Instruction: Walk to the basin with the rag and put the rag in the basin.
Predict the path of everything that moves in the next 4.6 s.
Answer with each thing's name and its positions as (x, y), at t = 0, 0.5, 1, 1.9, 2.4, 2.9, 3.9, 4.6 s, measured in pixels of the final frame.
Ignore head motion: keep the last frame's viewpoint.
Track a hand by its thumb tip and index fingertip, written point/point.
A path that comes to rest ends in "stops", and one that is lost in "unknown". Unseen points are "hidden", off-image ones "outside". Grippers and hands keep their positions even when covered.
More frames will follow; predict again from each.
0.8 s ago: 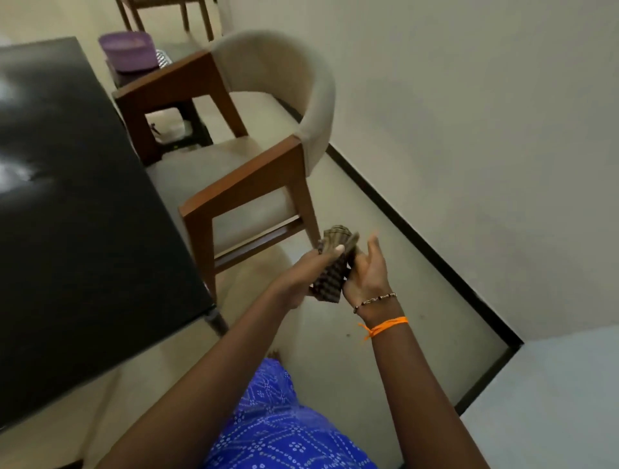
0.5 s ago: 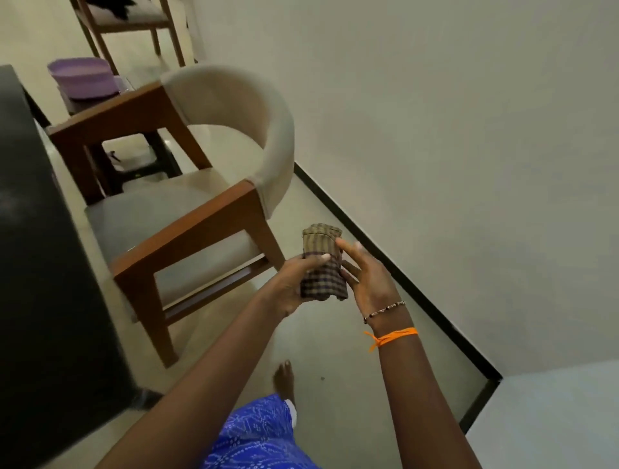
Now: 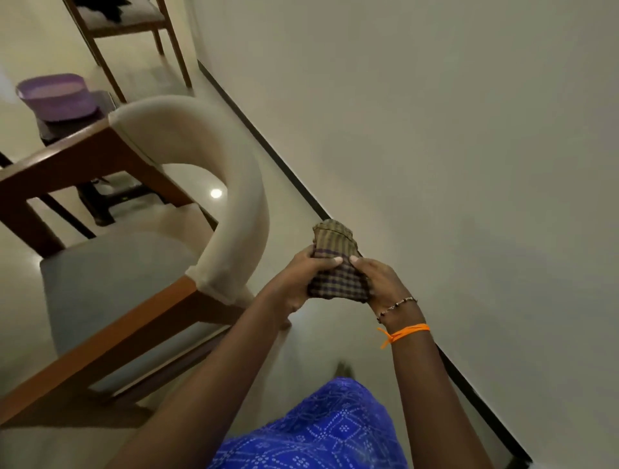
checkered rag: (337, 263) (347, 144) (269, 83) outside outside outside outside outside
left hand: (341, 261)/(341, 254) (347, 138)/(347, 143) (275, 75)/(274, 80) outside outside outside outside outside
right hand: (348, 259)/(343, 263) (357, 141)/(353, 135) (283, 81)/(280, 82) outside outside outside outside outside

